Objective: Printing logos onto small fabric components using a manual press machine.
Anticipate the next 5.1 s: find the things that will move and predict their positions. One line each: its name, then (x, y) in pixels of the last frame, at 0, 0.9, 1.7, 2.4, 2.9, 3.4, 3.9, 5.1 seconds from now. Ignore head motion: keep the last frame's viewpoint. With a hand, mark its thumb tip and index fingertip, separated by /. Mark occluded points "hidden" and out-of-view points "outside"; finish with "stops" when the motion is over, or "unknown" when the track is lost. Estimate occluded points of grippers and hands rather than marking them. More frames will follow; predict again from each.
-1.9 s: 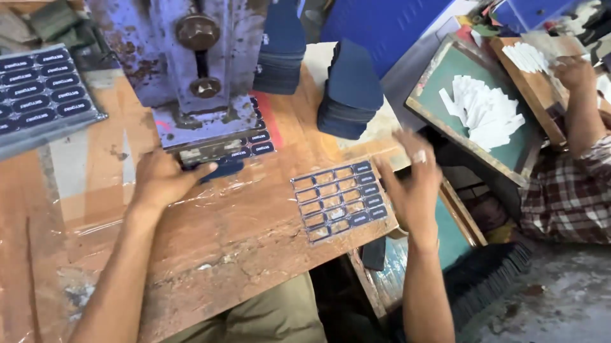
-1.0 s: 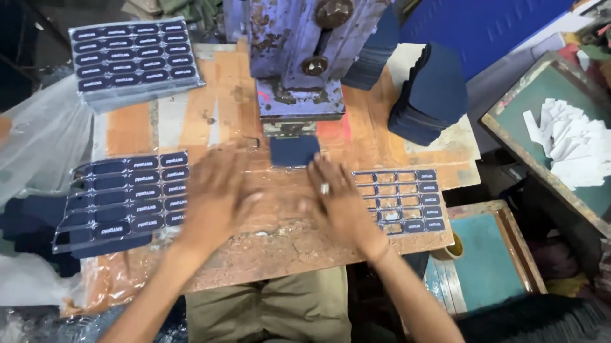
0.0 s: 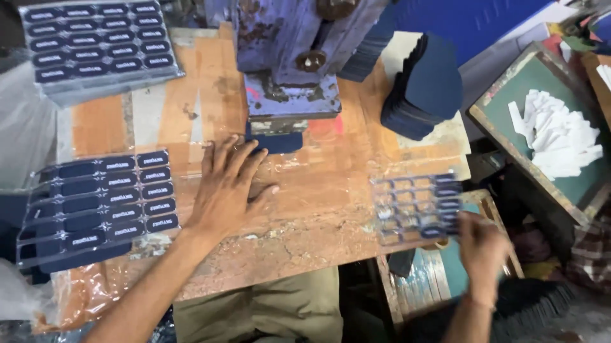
clear sheet of navy logo labels: (100, 205) (100, 205) (100, 205) (94, 220) (245, 211) (354, 233) (362, 193) (397, 205)
clear logo label sheet, mostly empty grid: (417, 208) (251, 112) (248, 113) (245, 114) (245, 114) (245, 114) (245, 114) (119, 191)
navy fabric piece: (84, 238) (84, 238) (84, 238) (74, 256) (246, 223) (215, 199) hidden hidden
navy fabric piece: (277, 141) (281, 144) (281, 144) (281, 144) (281, 144) (281, 144) (281, 144) (131, 205)
left hand: (278, 190)/(262, 152) (281, 191)/(261, 151) (281, 191)/(261, 150) (88, 199)/(60, 186) (231, 173)/(239, 162) (278, 226)/(278, 201) (227, 184)/(207, 147) (138, 238)/(106, 208)
right hand: (463, 217)/(465, 216) (317, 127)/(315, 126) (316, 126)/(317, 129) (354, 208)/(352, 193) (283, 193)/(273, 178) (385, 233)/(385, 229) (398, 194)/(400, 188) (304, 263)/(309, 225)

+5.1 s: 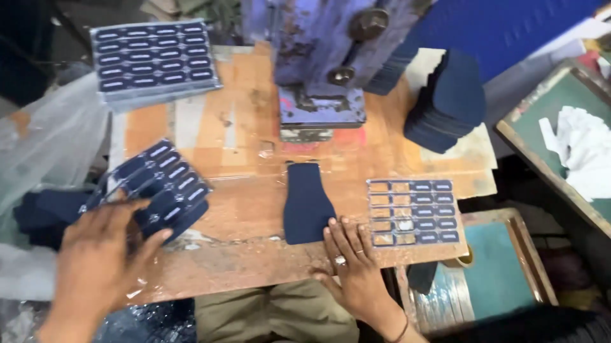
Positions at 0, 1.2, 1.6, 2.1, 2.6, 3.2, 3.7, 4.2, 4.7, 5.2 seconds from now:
clear sheet of navy logo labels: (412, 212) (427, 220) (296, 185) (290, 167) (290, 166) (287, 167) (287, 167) (287, 167) (287, 167) (295, 170)
clear logo label sheet, mostly empty grid: (153, 189) (147, 197) (147, 197) (147, 197) (147, 197) (147, 194) (252, 235) (238, 297) (377, 200) (398, 208)
navy fabric piece: (162, 202) (163, 200) (163, 200) (163, 200) (163, 200) (150, 208) (263, 229) (260, 229) (134, 202) hidden
navy fabric piece: (307, 204) (298, 142) (302, 149) (302, 149) (302, 149) (302, 149) (302, 149) (302, 149) (302, 149) (254, 155)
left hand: (167, 232)/(141, 203) (300, 198)/(285, 157) (292, 218)/(282, 158) (286, 189)/(281, 157) (289, 189)/(281, 158) (145, 183)/(106, 147) (259, 211)/(252, 199) (264, 207)/(273, 216) (196, 217)/(196, 204) (302, 150)/(281, 141)
right hand: (319, 266)/(325, 230) (474, 222)/(477, 219) (336, 179)/(336, 161) (331, 163)/(336, 143) (333, 163)/(337, 141) (371, 211)/(369, 199) (297, 217)/(296, 207) (292, 324)/(293, 322) (419, 211)/(421, 205) (437, 211)/(447, 199)

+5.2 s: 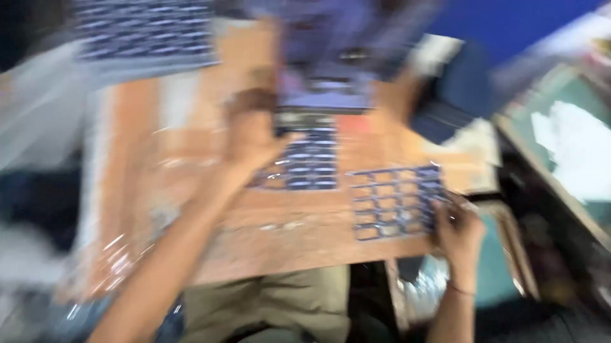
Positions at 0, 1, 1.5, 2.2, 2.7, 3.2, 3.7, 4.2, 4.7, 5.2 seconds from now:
clear sheet of navy logo labels: (294, 159) (145, 216) (139, 210) (139, 210) (139, 210) (139, 210) (139, 210) (163, 260) (254, 291) (366, 195)
clear logo label sheet, mostly empty grid: (397, 201) (406, 204) (406, 204) (411, 232) (260, 164) (265, 155) (271, 152) (259, 154) stops
navy fabric piece: (252, 143) (137, 153) (137, 148) (137, 148) (137, 148) (137, 148) (137, 148) (99, 214) (273, 186) (213, 194)
navy fabric piece: hidden (315, 188) (300, 133) stops
left hand: (303, 138)/(280, 128) (143, 188)/(119, 166) (293, 180)/(286, 143) (293, 183)/(288, 164) (297, 203)/(282, 155) (290, 176)/(281, 143) (286, 206)/(282, 165) (148, 249)/(139, 232) (278, 181)/(272, 165) (220, 191)/(216, 175)
right hand: (436, 205)/(446, 194) (312, 271)/(327, 221) (305, 183)/(310, 148) (447, 232)/(455, 226) (311, 163)/(311, 142) (312, 160)/(317, 139) (323, 165)/(322, 144) (339, 243)/(340, 210) (277, 307)/(274, 305) (412, 185)/(421, 169)

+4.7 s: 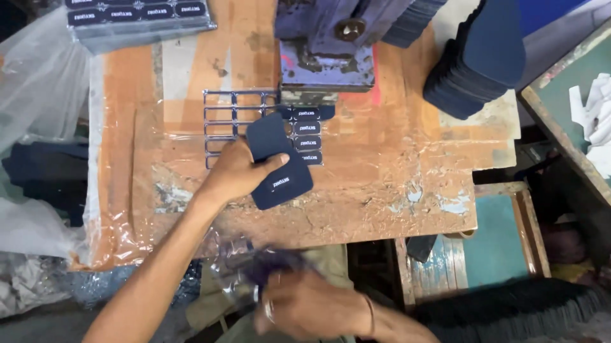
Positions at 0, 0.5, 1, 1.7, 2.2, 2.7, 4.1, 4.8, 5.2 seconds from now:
clear sheet of navy logo labels: (258, 272) (376, 175) (373, 176) (416, 185) (416, 185) (416, 185) (450, 203) (290, 117) (291, 114)
clear logo label sheet, mostly empty grid: (260, 126) (260, 126) (260, 126) (178, 181) (176, 185) (174, 181) (141, 179) stops
navy fabric piece: (279, 164) (217, 172) hidden hidden hidden hidden hidden hidden hidden
navy fabric piece: (307, 112) (307, 112) (307, 112) (147, 115) (142, 124) (140, 119) (124, 126) stops
left hand: (283, 159)/(278, 142) (224, 169)/(219, 152) unknown
right hand: (281, 287)/(278, 285) (426, 165)/(437, 149) (432, 164)/(439, 152) (479, 150)/(482, 148) unknown

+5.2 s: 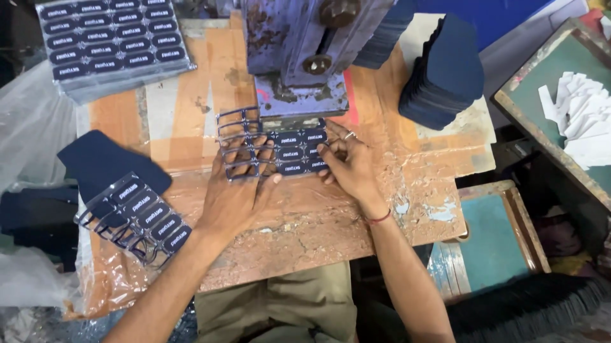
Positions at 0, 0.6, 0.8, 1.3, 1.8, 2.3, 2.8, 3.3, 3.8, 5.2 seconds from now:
clear sheet of navy logo labels: (273, 145) (275, 149) (272, 150) (272, 150) (272, 150) (272, 150) (272, 150) (238, 168) (161, 224) (136, 228)
clear logo label sheet, mostly empty grid: (132, 221) (132, 221) (148, 235) (251, 285) (260, 259) (367, 219) (370, 208) (394, 208) (394, 208) (414, 248)
navy fabric piece: (112, 171) (112, 171) (113, 180) (243, 230) (266, 200) (81, 218) hidden hidden hidden hidden
navy fabric piece: (291, 135) (291, 135) (291, 135) (291, 135) (291, 135) (291, 135) (291, 135) (222, 115) (141, 167) (118, 180)
navy fabric piece: hidden hidden hidden hidden hidden hidden hidden (448, 55) hidden (289, 136)
left hand: (277, 179)/(266, 145) (271, 199)/(252, 155) (159, 197)/(84, 169) (241, 261)/(195, 198) (270, 189)/(261, 191) (90, 210)/(87, 200) (232, 154)/(186, 110) (215, 167)/(210, 162) (126, 228)/(122, 215) (284, 187)/(271, 147)
right hand: (319, 149)/(323, 129) (321, 162)/(329, 133) (345, 196)/(346, 175) (303, 275)/(300, 246) (274, 266)/(275, 256) (415, 190)/(408, 192) (422, 173)/(422, 166) (445, 101)/(460, 75) (419, 198)/(420, 183) (429, 244)/(431, 232)

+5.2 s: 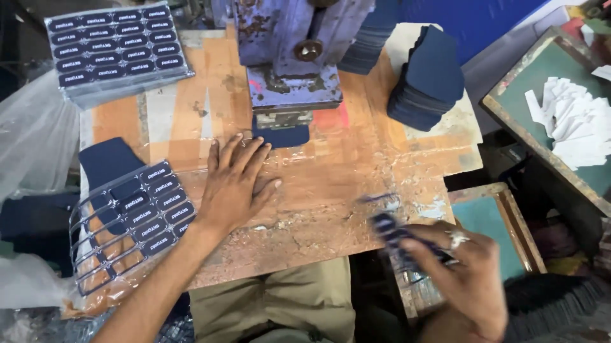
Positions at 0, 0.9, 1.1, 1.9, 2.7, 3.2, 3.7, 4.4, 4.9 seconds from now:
clear sheet of navy logo labels: (134, 224) (134, 224) (134, 224) (165, 215) (241, 232) (381, 204) (364, 187) (399, 195) (399, 195)
clear logo label sheet, mostly empty grid: (401, 238) (246, 148) (245, 150) (241, 145) (241, 145) (241, 145) (241, 145) (126, 235) (100, 236)
navy fabric piece: (116, 179) (116, 179) (116, 179) (144, 173) (244, 174) (163, 211) hidden hidden hidden
navy fabric piece: (283, 135) (284, 137) (284, 137) (284, 137) (284, 137) (284, 137) (284, 137) (130, 165) (103, 178)
navy fabric piece: hidden hidden hidden hidden hidden hidden hidden (441, 59) (291, 144)
left hand: (278, 184)/(266, 146) (269, 175)/(262, 165) (268, 175)/(257, 171) (184, 185)/(140, 158) (246, 173)/(235, 188) (154, 199)/(147, 187) (217, 159)/(181, 135) (135, 209)/(112, 213) (250, 185)/(233, 143)
right hand: (415, 236)/(417, 224) (300, 156)/(301, 138) (299, 155)/(300, 138) (329, 195)/(326, 182) (272, 217)/(272, 209) (405, 195)/(403, 198) (406, 177)/(411, 173) (459, 96)/(460, 86) (296, 205)/(307, 160)

